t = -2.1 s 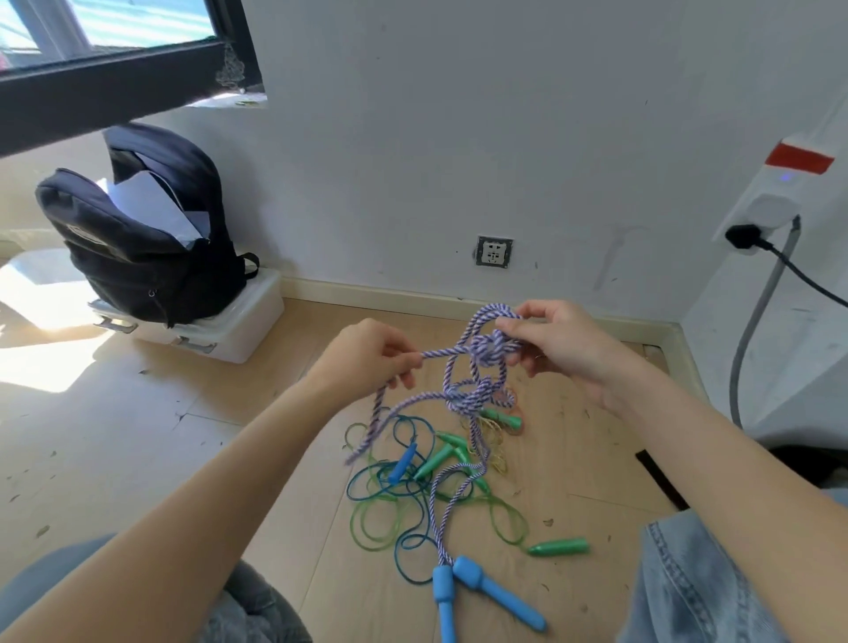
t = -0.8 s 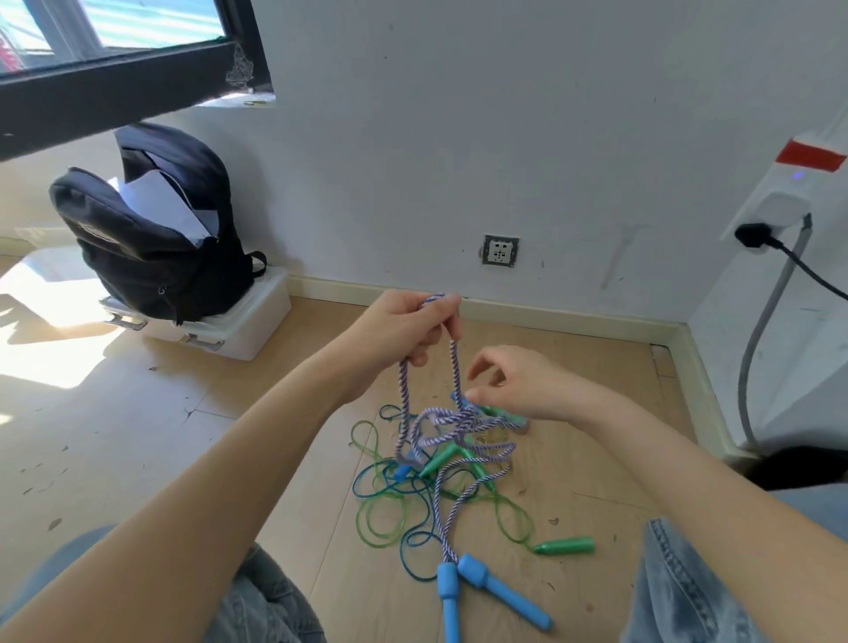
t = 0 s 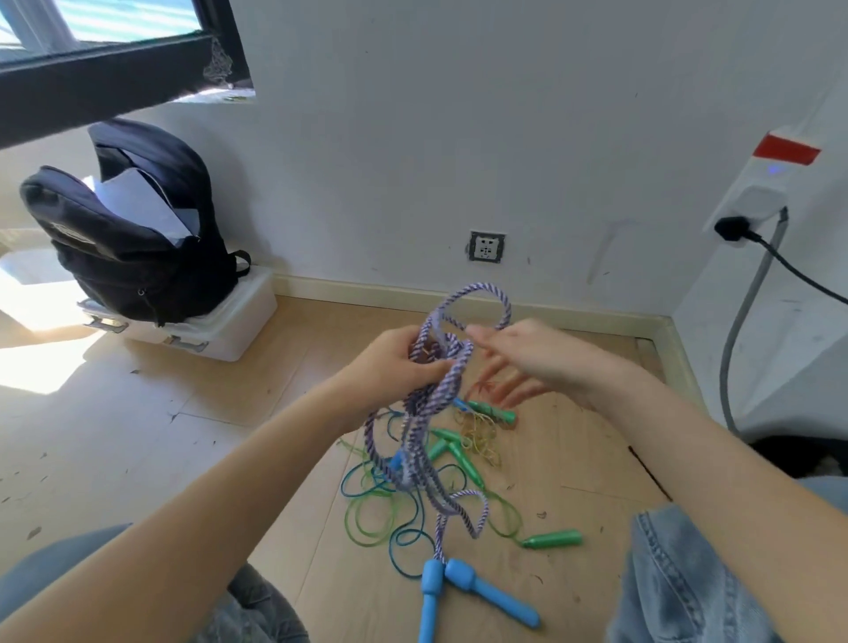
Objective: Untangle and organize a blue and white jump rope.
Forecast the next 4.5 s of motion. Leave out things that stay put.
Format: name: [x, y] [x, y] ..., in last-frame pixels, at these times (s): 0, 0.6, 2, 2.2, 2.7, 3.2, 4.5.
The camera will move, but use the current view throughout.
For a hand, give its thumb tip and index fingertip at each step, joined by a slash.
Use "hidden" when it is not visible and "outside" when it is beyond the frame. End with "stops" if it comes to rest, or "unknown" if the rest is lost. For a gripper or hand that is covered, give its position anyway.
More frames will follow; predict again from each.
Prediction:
blue and white jump rope: [427, 404] [473, 391] [455, 404] [456, 408] [397, 405] [385, 460] [376, 429]
left hand: [461, 362]/[459, 356] [409, 360]/[385, 331] [431, 322]/[419, 346] [417, 329]/[383, 375] [389, 283]/[348, 323] [459, 338]/[440, 368] [440, 356]/[451, 375]
right hand: [461, 331]/[470, 363] [487, 308]/[466, 308] [501, 314]/[503, 323] [493, 315]/[494, 319] [503, 272]/[503, 303] [448, 409]/[432, 342] [434, 390]/[417, 349]

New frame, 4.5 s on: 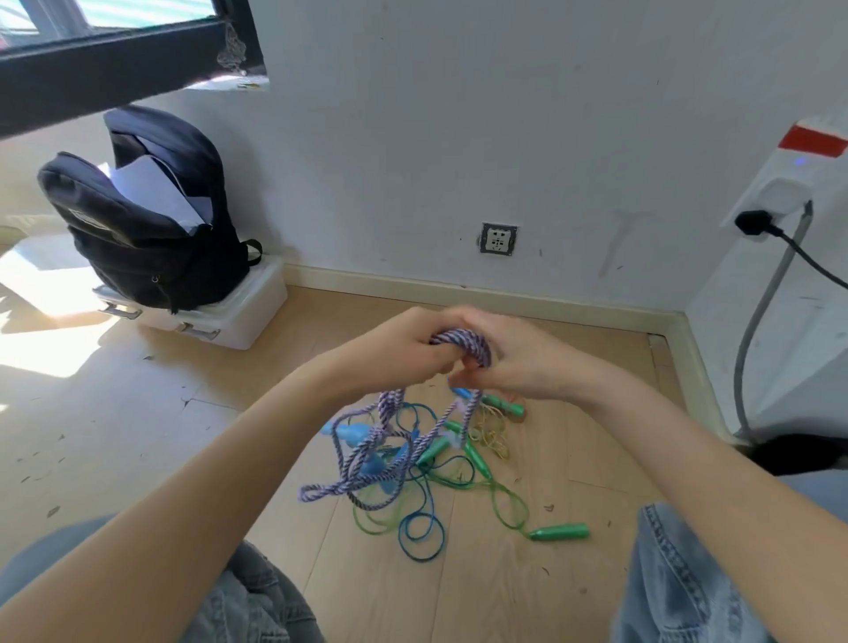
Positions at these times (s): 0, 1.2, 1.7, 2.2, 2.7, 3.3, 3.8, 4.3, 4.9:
blue and white jump rope: [391, 418] [456, 406] [435, 435] [488, 353] [458, 385] [466, 366] [445, 427] [498, 477] [500, 325]
left hand: [456, 346]/[467, 365] [454, 343]/[450, 371] [469, 390]/[457, 379] [470, 375]/[486, 344] [467, 408]/[455, 394] [452, 385]/[456, 389] [422, 444]/[425, 450] [443, 499]/[457, 509] [478, 366]/[487, 355]
right hand: [449, 380]/[432, 339] [459, 331]/[459, 336] [461, 392]/[473, 398] [502, 273]/[492, 291] [474, 323]/[447, 314] [497, 312]/[514, 337] [475, 420]/[466, 423] [480, 468]/[476, 437] [491, 324]/[485, 326]

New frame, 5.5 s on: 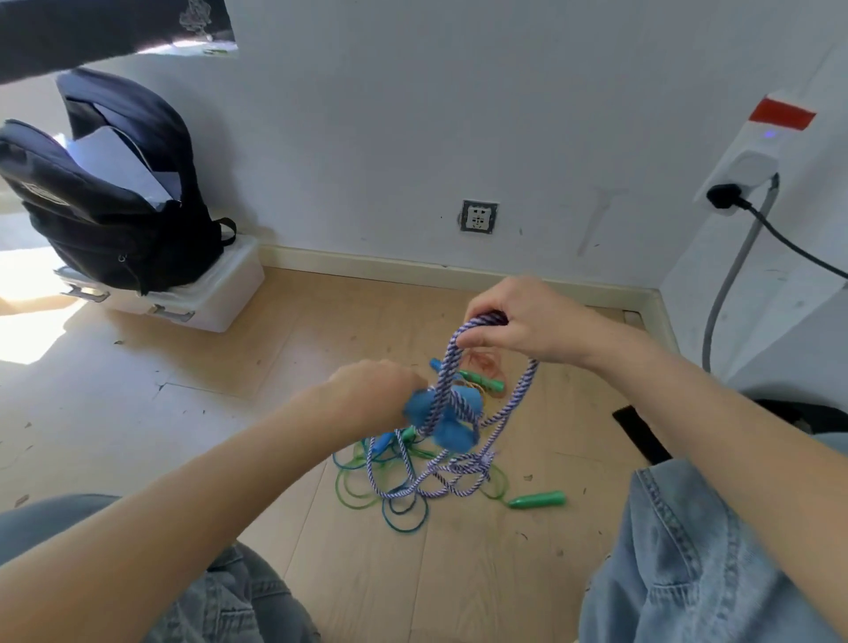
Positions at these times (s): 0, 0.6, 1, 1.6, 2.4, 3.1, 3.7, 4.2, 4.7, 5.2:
blue and white jump rope: [448, 411] [406, 249] [437, 378] [473, 289] [379, 317] [492, 300] [397, 244] [465, 437] [443, 264] [409, 242]
left hand: [411, 410]/[420, 395] [403, 267]/[406, 266] [389, 383]/[389, 367] [448, 320]/[444, 281] [358, 331]/[336, 316] [452, 333]/[451, 296] [383, 274]/[375, 259] [435, 430]/[447, 404] [419, 299]/[412, 285] [395, 274]/[399, 257]
right hand: [447, 343]/[468, 348] [454, 301]/[488, 346] [456, 306]/[502, 326] [476, 333]/[517, 351] [431, 347]/[468, 375] [525, 392]/[529, 406] [443, 332]/[462, 368] [469, 301]/[493, 321] [457, 329]/[510, 365] [436, 332]/[472, 350]

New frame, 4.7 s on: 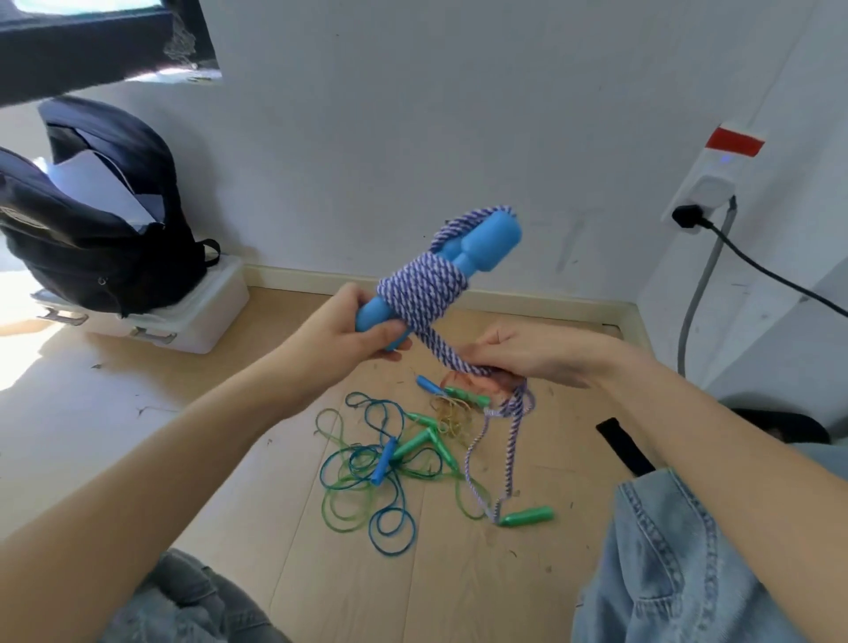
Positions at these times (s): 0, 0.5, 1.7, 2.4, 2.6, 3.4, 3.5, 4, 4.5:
blue and white jump rope: [424, 288] [391, 266] [431, 275] [429, 425] [467, 440] [403, 338] [415, 366] [467, 413] [453, 398]
left hand: [402, 321]/[395, 307] [379, 297]/[382, 280] [411, 315]/[426, 277] [397, 429]/[420, 390] [427, 452]/[482, 404] [379, 356]/[377, 314] [389, 378]/[394, 337] [430, 430]/[481, 378] [415, 420]/[460, 384]
right hand: [439, 349]/[491, 384] [418, 353]/[454, 370] [445, 319]/[477, 368] [443, 343]/[492, 363] [447, 352]/[496, 368] [448, 355]/[501, 356] [449, 350]/[496, 359] [443, 354]/[491, 358] [453, 330]/[489, 342]

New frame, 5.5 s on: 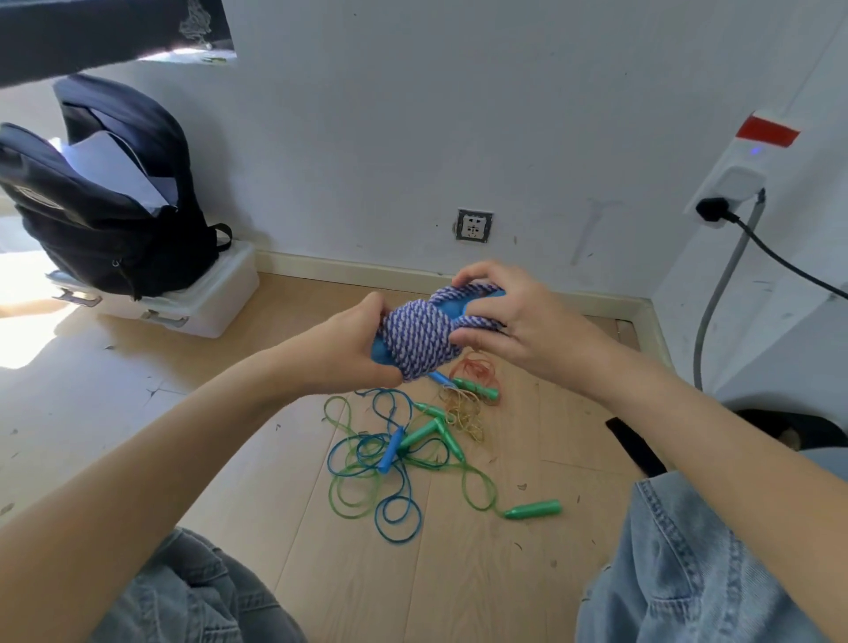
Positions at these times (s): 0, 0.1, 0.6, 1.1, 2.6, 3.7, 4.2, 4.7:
blue and white jump rope: [420, 337] [420, 329] [395, 334] [400, 334] [420, 338] [419, 392] [453, 397] [444, 403]
left hand: [415, 374]/[401, 331] [420, 330]/[421, 317] [417, 315]/[396, 311] [421, 330]/[409, 305] [435, 355]/[395, 322] [454, 389]/[443, 371] [485, 380]/[463, 373] [479, 381]/[456, 381]
right hand: [450, 339]/[462, 336] [452, 338]/[471, 332] [442, 342]/[448, 342] [516, 254]/[514, 264] [429, 349]/[457, 326] [429, 315]/[444, 321] [500, 302]/[524, 303] [523, 328]/[529, 343]

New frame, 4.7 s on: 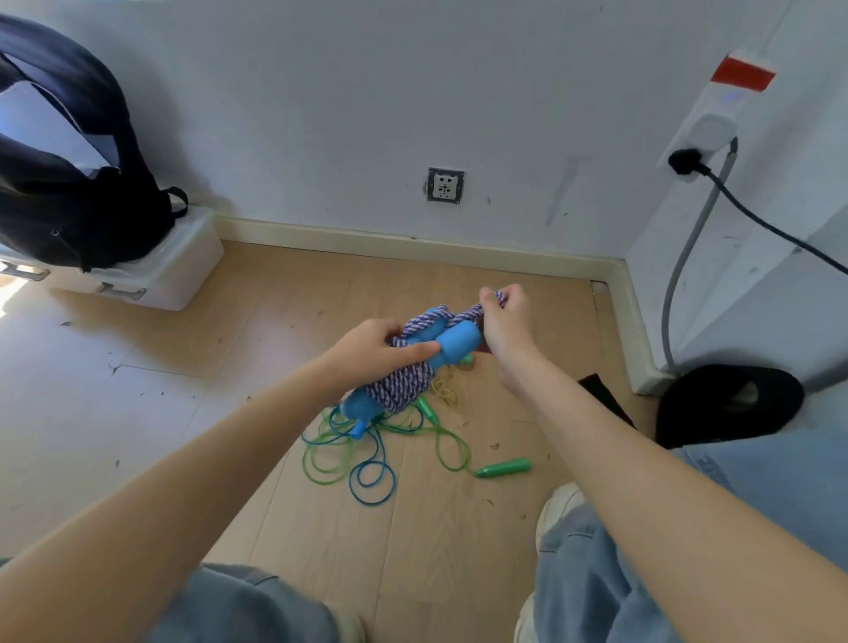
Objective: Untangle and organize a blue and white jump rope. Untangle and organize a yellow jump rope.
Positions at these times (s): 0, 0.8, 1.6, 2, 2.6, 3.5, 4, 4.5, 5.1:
blue and white jump rope: [408, 369] [497, 325] [489, 342] stops
yellow jump rope with blue handles: [443, 387] [443, 387] [429, 384] [425, 381] [419, 382] [400, 319] [397, 305] [395, 300] [381, 301]
left hand: [438, 345]/[418, 346] [424, 359]/[428, 350] [361, 430]/[354, 419] [326, 435]/[323, 434] [350, 402]/[348, 382] [386, 290]/[373, 304] [387, 289]/[378, 292] [396, 311]/[406, 272] [330, 234]/[344, 243]
right hand: [487, 289]/[492, 305] [523, 355]/[514, 356] [421, 428]/[426, 425] [366, 445]/[371, 444] [420, 383]/[423, 384] [418, 286]/[391, 278] [438, 297]/[423, 271] [422, 284]/[420, 261] [456, 287]/[440, 288]

